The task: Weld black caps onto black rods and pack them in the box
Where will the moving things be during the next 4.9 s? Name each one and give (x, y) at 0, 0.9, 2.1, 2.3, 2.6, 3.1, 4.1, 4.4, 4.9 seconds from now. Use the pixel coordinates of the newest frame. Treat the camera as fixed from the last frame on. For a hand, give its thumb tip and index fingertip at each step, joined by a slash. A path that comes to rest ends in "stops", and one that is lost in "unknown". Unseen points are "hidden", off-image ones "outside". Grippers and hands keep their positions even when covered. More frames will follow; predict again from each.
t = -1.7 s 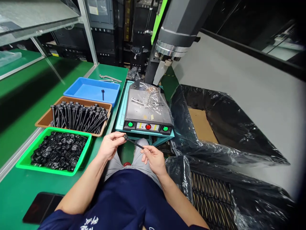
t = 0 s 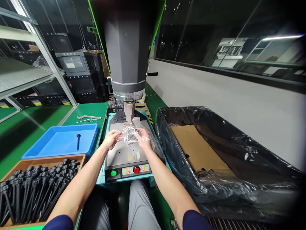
clear plastic film: (131, 132) (129, 129) (140, 136) stops
right hand: (135, 133)/(136, 130) (130, 124)/(131, 125) (151, 144)/(151, 139) (148, 145)/(149, 137) (148, 136)/(149, 130) (145, 130)/(144, 127) (144, 133)/(142, 130) (144, 134)/(142, 131) (160, 160)/(160, 158)

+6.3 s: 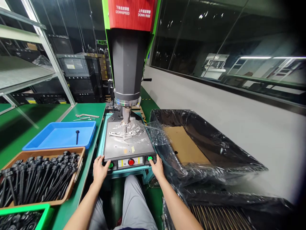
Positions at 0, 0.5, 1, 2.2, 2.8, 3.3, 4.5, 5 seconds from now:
black plastic rod: (126, 130) (126, 130) (126, 130) (117, 171) (103, 176) (74, 189) hidden hidden
small black cap: hidden hidden hidden (124, 158) (106, 169) (78, 173) hidden hidden
left hand: (109, 159)/(104, 154) (119, 134)/(117, 133) (117, 130)/(117, 127) (111, 151)/(111, 149) (103, 183)/(107, 177) (73, 192)/(78, 185) outside outside
right hand: (151, 159)/(155, 154) (140, 143)/(141, 140) (131, 128)/(131, 126) (125, 161)/(123, 155) (102, 180)/(105, 166) (84, 189)/(91, 169) unknown

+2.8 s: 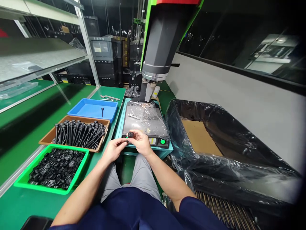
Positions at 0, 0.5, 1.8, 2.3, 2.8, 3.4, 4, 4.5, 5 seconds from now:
black plastic rod: (127, 139) (107, 143) hidden hidden hidden hidden hidden hidden hidden
small black cap: (130, 134) (110, 133) hidden hidden hidden hidden hidden hidden hidden
black plastic rod: hidden hidden hidden hidden (187, 167) (135, 159) (137, 157) (143, 158) (147, 156)
small black cap: hidden hidden hidden hidden (116, 147) (128, 150) (131, 151) (138, 151) (143, 149)
left hand: (127, 143)/(129, 141) (107, 143)/(109, 141) (67, 174)/(68, 171) (69, 164)/(68, 159) (115, 148)/(114, 146) (126, 153)/(124, 150) (129, 151)/(128, 154) (136, 150)/(135, 153) (141, 149)/(140, 151)
right hand: (128, 139)/(129, 132) (116, 141)/(119, 131) unknown

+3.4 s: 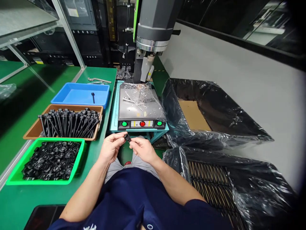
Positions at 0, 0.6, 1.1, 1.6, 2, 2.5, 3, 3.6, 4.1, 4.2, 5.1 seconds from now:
clear plastic film: (142, 97) (142, 97) (142, 97) (142, 97) (142, 97) (143, 95) (150, 89) (148, 87) (148, 89) (148, 90) (144, 93)
black plastic rod: (135, 143) (136, 142) (140, 142) (143, 140) (150, 140) (139, 115) (141, 106) (144, 94) (141, 94) stops
small black cap: (127, 135) (130, 136) (137, 135) (142, 132) (146, 125) hidden hidden hidden hidden hidden hidden
left hand: (125, 139)/(122, 136) (128, 136)/(127, 139) (135, 135)/(134, 138) (140, 133)/(139, 135) (146, 126)/(145, 124) (131, 88)/(126, 88) (139, 84)/(132, 78) (137, 81)/(130, 77) (135, 78)/(130, 75) (134, 78)/(129, 75) (137, 89)/(130, 83)
right hand: (130, 143)/(130, 147) (132, 142)/(134, 149) (139, 139)/(141, 147) (143, 136)/(144, 142) (147, 123)/(142, 125) (137, 111)/(135, 112) (154, 92)/(153, 92) (145, 83)/(144, 81) (141, 84)/(141, 82) (141, 84)/(140, 82) (152, 85)/(151, 82)

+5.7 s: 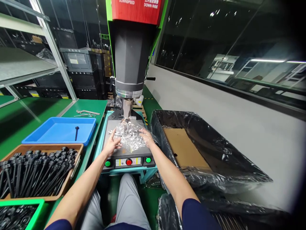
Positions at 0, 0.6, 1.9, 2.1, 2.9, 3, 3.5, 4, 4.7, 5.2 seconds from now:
clear plastic film: (130, 136) (131, 137) (132, 133) (131, 134) (129, 134) (129, 134) (129, 134) (129, 134) (129, 132) (126, 127)
left hand: (121, 139)/(115, 130) (122, 137)/(115, 130) (115, 125)/(113, 126) (116, 125)/(114, 126) (106, 162)/(99, 155) (107, 164)/(100, 156) (107, 164)/(101, 156) (106, 152)/(102, 146) (124, 134)/(122, 126) (120, 125)/(115, 118)
right hand: (139, 134)/(139, 131) (139, 139)/(137, 136) (141, 139)/(139, 142) (141, 140)/(140, 145) (149, 159)/(155, 155) (148, 158)/(154, 154) (149, 159)/(154, 155) (149, 159)/(154, 155) (117, 153)/(114, 147) (126, 121)/(126, 119)

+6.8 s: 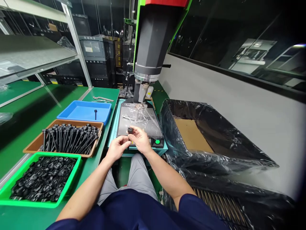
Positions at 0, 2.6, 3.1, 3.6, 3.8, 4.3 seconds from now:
black plastic rod: hidden hidden hidden (156, 154) (124, 168) (131, 165)
small black cap: hidden hidden (48, 166) (90, 148) (111, 150) (123, 146)
left hand: (131, 142)/(131, 141) (46, 179)/(45, 178) (52, 168)/(49, 165) (89, 153)/(88, 148) (110, 153)/(109, 148) (121, 148)/(121, 143)

